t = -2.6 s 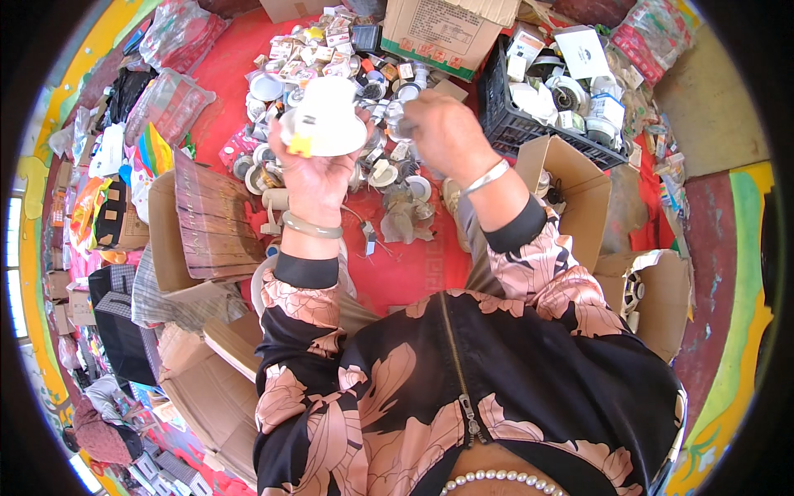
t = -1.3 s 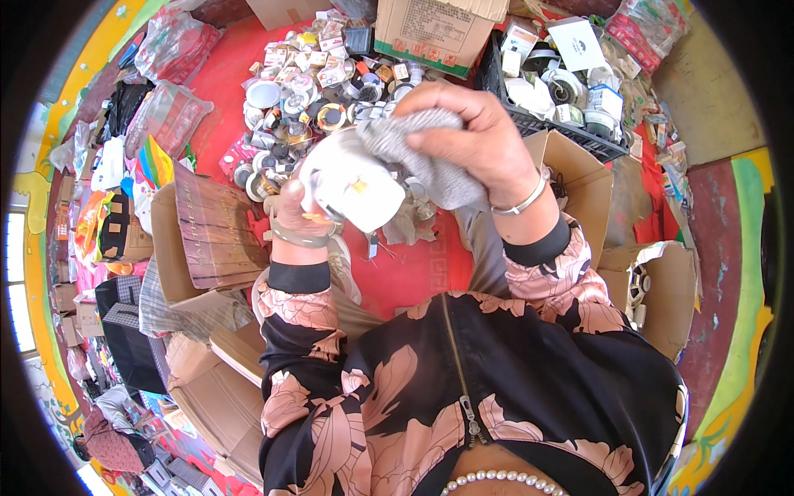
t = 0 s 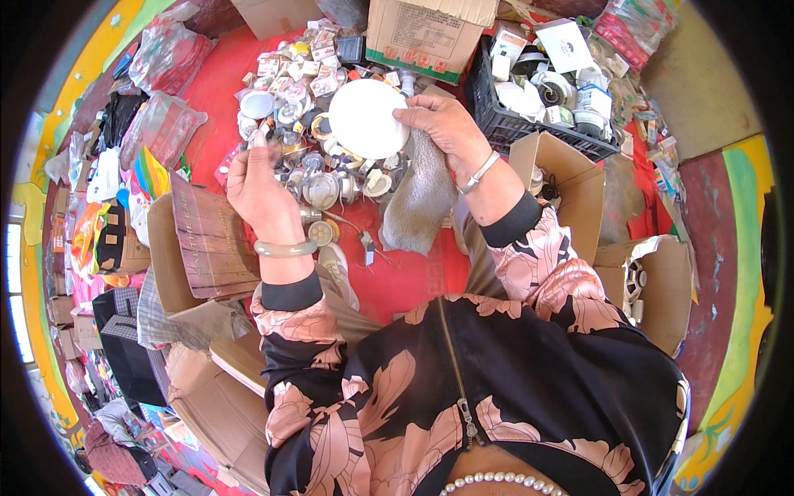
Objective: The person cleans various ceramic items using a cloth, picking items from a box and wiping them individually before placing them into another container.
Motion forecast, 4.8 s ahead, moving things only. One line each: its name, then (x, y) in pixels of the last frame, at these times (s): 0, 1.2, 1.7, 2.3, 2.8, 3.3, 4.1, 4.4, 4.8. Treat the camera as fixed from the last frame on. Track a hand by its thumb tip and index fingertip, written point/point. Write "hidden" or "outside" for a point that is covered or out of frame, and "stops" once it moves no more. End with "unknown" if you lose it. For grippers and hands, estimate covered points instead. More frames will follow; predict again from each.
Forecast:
white downlight with orange clips: (368, 119) (361, 129) (342, 124) (355, 126) (355, 126) (353, 130) (296, 123) (396, 179) (555, 183)
gray cleaning cloth: (418, 196) (401, 147) (383, 167) (385, 171) (400, 180) (434, 111) (438, 209) (467, 278) (527, 284)
left hand: (258, 145)/(264, 146) (359, 158)/(346, 112) (320, 151)/(326, 115) (345, 167)/(340, 119) (345, 162)/(343, 117) (332, 166)/(342, 121) (245, 146)/(303, 111) (351, 206)/(370, 154) (506, 300)/(491, 211)
right hand: (396, 114)/(396, 111) (397, 112)/(390, 81) (399, 163)/(361, 160) (377, 157)/(350, 151) (382, 157)/(359, 149) (379, 150)/(353, 144) (404, 124)/(392, 161) (440, 198)/(414, 214) (557, 212)/(537, 213)

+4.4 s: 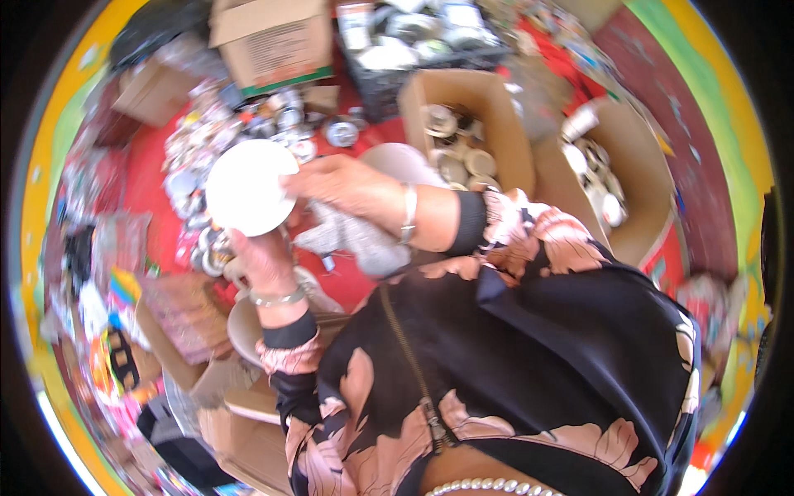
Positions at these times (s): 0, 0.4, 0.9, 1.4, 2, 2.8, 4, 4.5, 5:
white downlight with orange clips: (253, 187) (380, 108) (525, 80) (474, 143) (476, 145) (481, 142) hidden hidden hidden
gray cleaning cloth: (354, 236) (415, 212) (245, 222) (226, 238) (232, 228) (240, 227) (290, 126) (301, 113) (300, 118)
left hand: (225, 226)/(239, 179) (406, 238)/(352, 167) (228, 238)/(220, 222) (219, 255)/(214, 246) (226, 247)/(223, 240) (238, 252)/(232, 238) (302, 222)/(309, 219) (320, 219)/(324, 224) (302, 217)/(306, 217)
right hand: (285, 183)/(281, 206) (401, 131)/(380, 144) (529, 94)/(525, 92) (480, 147)/(477, 148) (482, 153)/(480, 153) (487, 150)/(486, 151) (299, 87)/(294, 82) (315, 74)/(304, 79) (312, 78)/(304, 83)

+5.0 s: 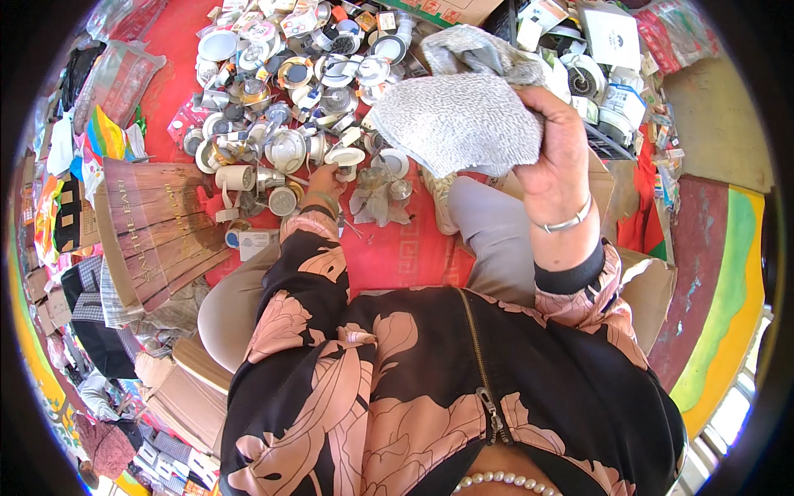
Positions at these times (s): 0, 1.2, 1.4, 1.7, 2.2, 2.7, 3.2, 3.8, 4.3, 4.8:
gray cleaning cloth: (459, 118) (348, 39) (290, 58) (251, 86) (308, 57) (329, 154) (206, 198) (244, 150) (291, 202) (289, 160)
white downlight with blue clips and black wire: (345, 160) (214, 107) (249, 103) (241, 107) (290, 128) (240, 118) (225, 123) (237, 143) (252, 136) (252, 134)
left hand: (334, 162)/(338, 163) (154, 127)/(192, 73) (187, 103)/(222, 68) (194, 94)/(228, 73) (245, 103)/(273, 78) (201, 112)/(225, 85) (189, 149)/(223, 117) (196, 117)/(232, 85) (205, 116)/(232, 90) (189, 117)/(221, 94)
right hand: (519, 89)/(500, 81) outside (289, 70)/(297, 17) (255, 98)/(239, 51) (333, 71)/(302, 45) (356, 124)/(275, 81) (256, 238)/(198, 258) (261, 169)/(214, 177) (269, 144)/(222, 134) (287, 123)/(236, 117)

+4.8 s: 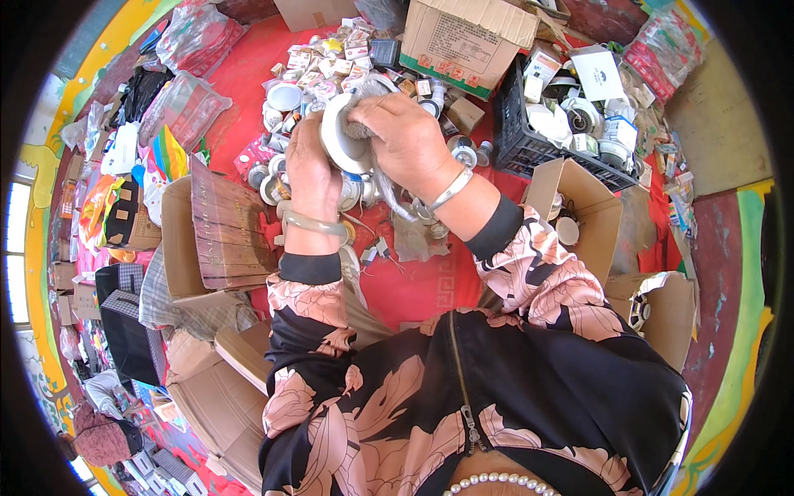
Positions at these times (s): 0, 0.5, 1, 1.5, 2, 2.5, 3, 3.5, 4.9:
gray cleaning cloth: (377, 146) (427, 98) (523, 77) (360, 160) (488, 71) (399, 134) (401, 139) (398, 135) (448, 108)
white downlight with blue clips and black wire: (351, 134) (310, 134) (316, 140) (327, 140) (339, 140) (358, 123) (379, 99) (348, 115) (375, 130)
left hand: (306, 119)/(328, 111) (276, 128)/(296, 113) (278, 133)/(302, 112) (325, 127)/(347, 118) (300, 117)/(309, 114) (361, 123)/(341, 103) (321, 122)/(350, 117) (304, 121)/(322, 103) (326, 118)/(360, 99)
right hand: (376, 127)/(352, 115) (469, 54)/(469, 37) (556, 29)/(535, 7) (330, 159)/(319, 127) (538, 44)/(511, 31) (400, 98)/(404, 71) (421, 83)/(411, 73) (401, 92)/(410, 83) (436, 82)/(436, 55)

